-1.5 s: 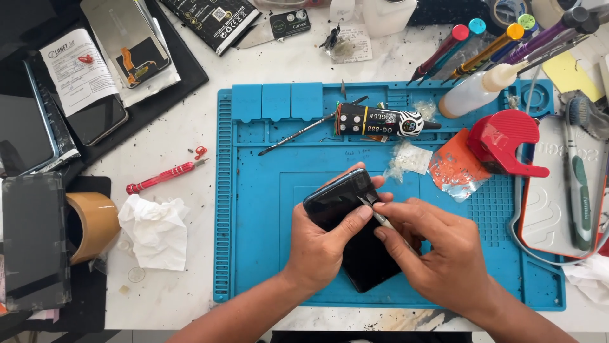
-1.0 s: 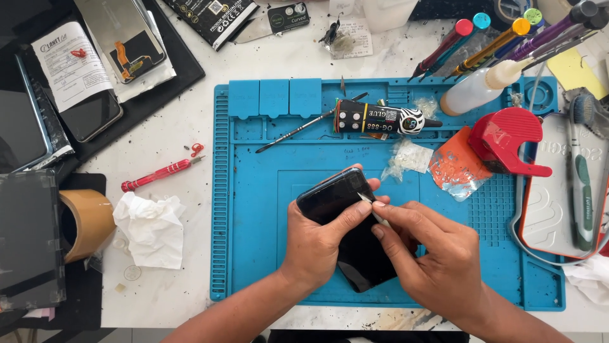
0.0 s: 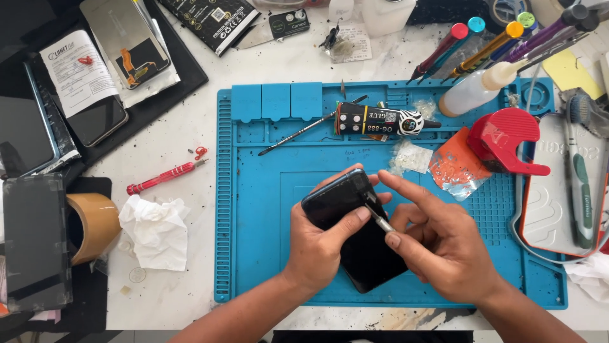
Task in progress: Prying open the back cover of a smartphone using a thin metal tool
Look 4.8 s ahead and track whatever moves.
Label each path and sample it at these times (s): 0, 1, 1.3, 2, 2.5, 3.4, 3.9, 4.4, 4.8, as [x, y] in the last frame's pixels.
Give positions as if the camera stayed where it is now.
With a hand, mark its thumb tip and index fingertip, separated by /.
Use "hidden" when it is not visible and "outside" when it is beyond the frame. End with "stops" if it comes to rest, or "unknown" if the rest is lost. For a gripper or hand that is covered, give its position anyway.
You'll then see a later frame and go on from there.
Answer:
dark blue smartphone: [356, 232] [361, 231] [362, 232] [357, 233] [373, 243] [321, 258] [329, 257] [329, 255] [372, 258]
thin metal craft knife: [397, 236] [403, 229] [424, 238] [433, 217] [443, 212] [467, 196] [492, 184] [434, 175] [467, 155]
left hand: [368, 210]/[363, 168] [367, 219]/[362, 168] [363, 209]/[366, 170] [351, 200]/[354, 179] [376, 215]/[380, 193] [336, 190]/[372, 196] [331, 182]/[366, 189] [329, 179]/[362, 188] [368, 208]/[369, 188]
right hand: [389, 235]/[381, 173] [389, 222]/[377, 195] [404, 220]/[380, 192] [435, 201]/[407, 176] [402, 212]/[407, 217] [458, 178]/[435, 155] [457, 162]/[451, 145] [422, 155]/[415, 155] [459, 156]/[459, 121]

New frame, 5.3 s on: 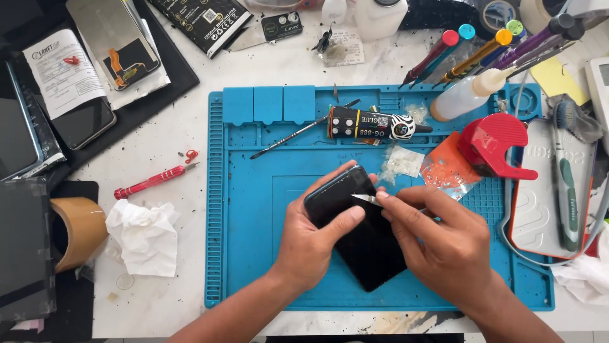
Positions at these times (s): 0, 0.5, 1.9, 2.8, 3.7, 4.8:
dark blue smartphone: [358, 229] [356, 231] [353, 241] [356, 240] [361, 242] [363, 244]
thin metal craft knife: [403, 210] [405, 212] [407, 222] [413, 214] [423, 213] [422, 215]
left hand: [361, 209]/[356, 164] [367, 206]/[359, 169] [370, 206]/[366, 191] [373, 210]/[365, 180] [376, 216]/[371, 180] [377, 216]/[372, 178]
right hand: [394, 205]/[381, 193] [395, 208]/[381, 197] [399, 213]/[381, 202] [414, 203]/[369, 194] [410, 206]/[378, 194] [415, 204]/[375, 196]

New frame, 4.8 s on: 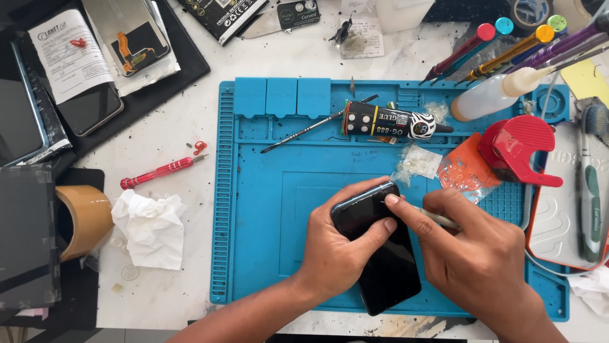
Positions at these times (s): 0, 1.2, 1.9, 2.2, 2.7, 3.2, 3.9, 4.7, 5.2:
thin metal craft knife: [442, 221] [443, 234] [419, 235] [419, 237] [420, 234] [424, 229] [413, 232] [412, 234] [413, 237]
left hand: [394, 220]/[389, 180] [384, 213]/[363, 182] [389, 218]/[392, 206] [394, 221]/[395, 212] [390, 215]/[391, 210] [391, 215]/[388, 210] [389, 220]/[390, 215] stops
right hand: [433, 209]/[392, 199] [434, 224]/[420, 215] [411, 232]/[407, 221] [400, 244]/[408, 233] [399, 238]/[404, 225] [398, 235]/[412, 223] [399, 235]/[402, 239] [399, 237]/[401, 238] [393, 251]/[404, 228]

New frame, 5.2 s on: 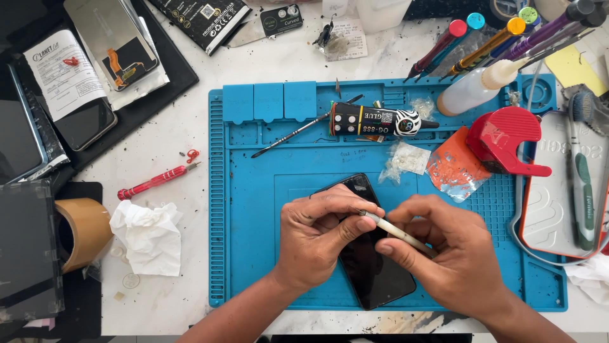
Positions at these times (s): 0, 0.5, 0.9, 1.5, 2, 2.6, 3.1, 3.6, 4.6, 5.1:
dark blue smartphone: [365, 243] [365, 243] [365, 243] [368, 243] [369, 247] [373, 249] [387, 253] [374, 247] [350, 275] [315, 273]
thin metal craft knife: [400, 233] [405, 232] [399, 232] [409, 204] [387, 204] [409, 196] [444, 190] [458, 200] [426, 205] [478, 192]
small piece of clear tape: [360, 186] [360, 186] [360, 186] [359, 185] hidden hidden [413, 193] [403, 187] [387, 214] [429, 193]
left hand: [376, 221]/[375, 211] [381, 222]/[382, 214] [381, 223]/[383, 218] [367, 222]/[331, 173] [370, 244]/[332, 189] [369, 223]/[348, 195] [384, 219]/[381, 197] [373, 209]/[373, 191] [370, 196]/[386, 235] [356, 185]/[361, 231]
right hand: [382, 248]/[393, 225] [386, 236]/[399, 236] [389, 235]/[392, 237] [392, 206]/[385, 182] [373, 194]/[359, 184] [385, 184]/[388, 194] [423, 181]/[410, 193] [397, 208]/[400, 181] [397, 200]/[396, 220] [447, 179]/[438, 197]

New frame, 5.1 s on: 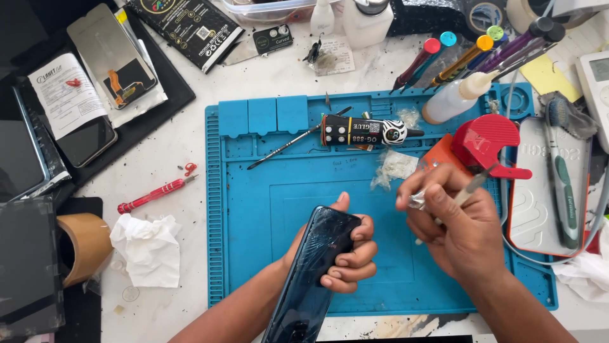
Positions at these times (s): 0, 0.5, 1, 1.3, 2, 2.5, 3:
dark blue smartphone: [311, 281] [305, 277] [307, 277] [309, 279] [340, 275] [348, 277] [309, 278]
thin metal craft knife: [462, 198] [481, 190] [426, 185] [419, 194] [432, 190] [453, 188] [454, 204]
left hand: [348, 194]/[353, 239] [338, 188]/[345, 231] [340, 188]/[347, 232] [340, 189]/[348, 232] [315, 182]/[345, 221] [320, 184]/[343, 209] [284, 179]/[318, 211]
right hand: [432, 186]/[425, 204] [440, 171]/[423, 167] [426, 174]/[407, 144] [400, 169]/[399, 165] [408, 171]/[402, 166] [410, 167]/[420, 165] [458, 217]/[453, 184]

